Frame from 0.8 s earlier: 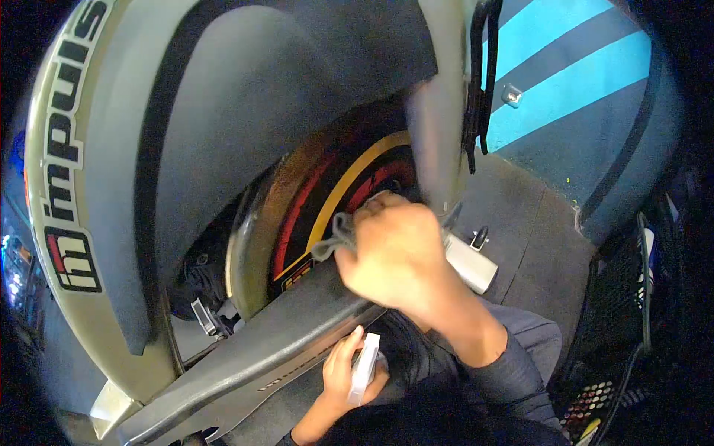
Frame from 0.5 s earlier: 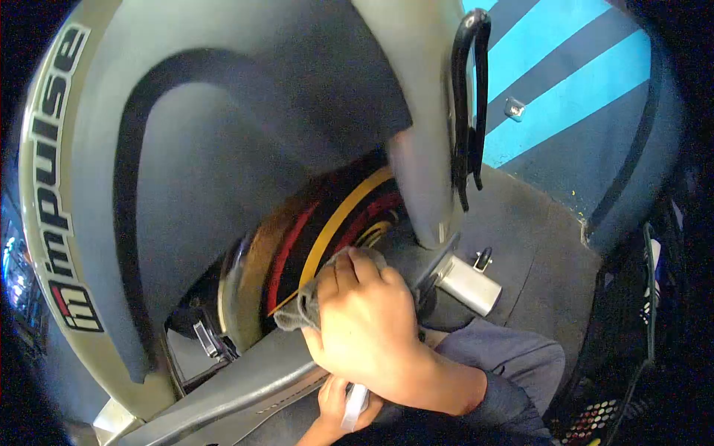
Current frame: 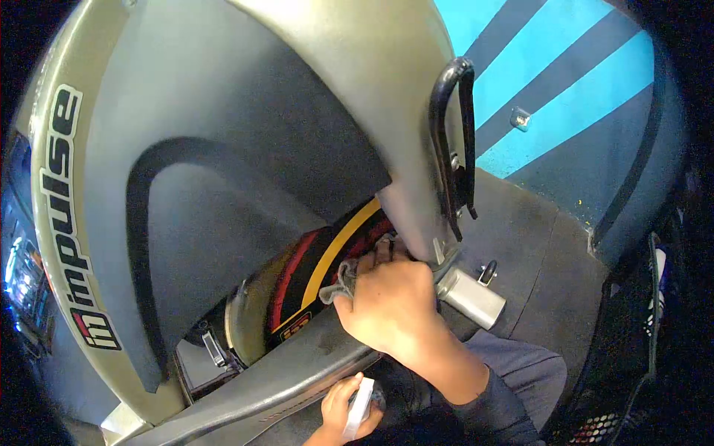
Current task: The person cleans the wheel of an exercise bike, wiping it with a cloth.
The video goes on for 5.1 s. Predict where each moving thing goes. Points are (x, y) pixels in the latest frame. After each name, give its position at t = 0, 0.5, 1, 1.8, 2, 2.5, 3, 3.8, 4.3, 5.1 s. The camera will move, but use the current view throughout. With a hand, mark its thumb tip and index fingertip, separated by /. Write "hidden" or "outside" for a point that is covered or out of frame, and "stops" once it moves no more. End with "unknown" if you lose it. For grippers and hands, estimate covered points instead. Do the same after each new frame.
grey cleaning cloth: (348, 279) (340, 298) (308, 326) (393, 371) (480, 362) (492, 369) (493, 374) (484, 379) (495, 366) (325, 288)
clear spray bottle with white nozzle: (361, 408) (366, 405) (359, 420) (362, 405) (361, 404) (363, 403) (374, 424) (358, 423) (362, 406) (350, 422)
bike flywheel with red and yellow stripes: (324, 265) (324, 265) (324, 265) (324, 265) (324, 265) (324, 265) (324, 265) (324, 265) (324, 265) (329, 238)
left hand: (371, 400)/(354, 377) (377, 401)/(357, 374) (380, 400)/(355, 373) (374, 403)/(358, 374) (376, 402)/(359, 372) (374, 405)/(349, 372) (380, 418)/(335, 376) (363, 417)/(330, 379) (367, 402)/(340, 371) (380, 403)/(356, 382)
right hand: (342, 300)/(374, 281) (338, 315)/(361, 281) (316, 347)/(335, 298) (413, 395)/(376, 361) (506, 354)/(484, 335) (518, 359)/(499, 346) (520, 359)/(500, 349) (507, 366)/(483, 358) (517, 364)/(496, 347) (290, 332)/(316, 271)

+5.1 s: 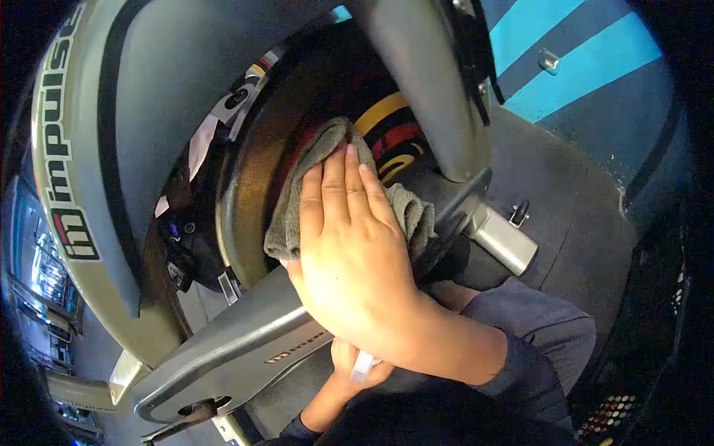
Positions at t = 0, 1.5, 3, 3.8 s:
grey cleaning cloth: (335, 190) (315, 180) (311, 163) (321, 158)
clear spray bottle with white nozzle: (364, 366) (364, 372) (378, 347) (376, 350)
bike flywheel with red and yellow stripes: (340, 139) (354, 148) (328, 159) (341, 149)
right hand: (295, 246)/(323, 167) (270, 245)/(300, 164) (323, 183)/(336, 115) (323, 186)/(341, 124)

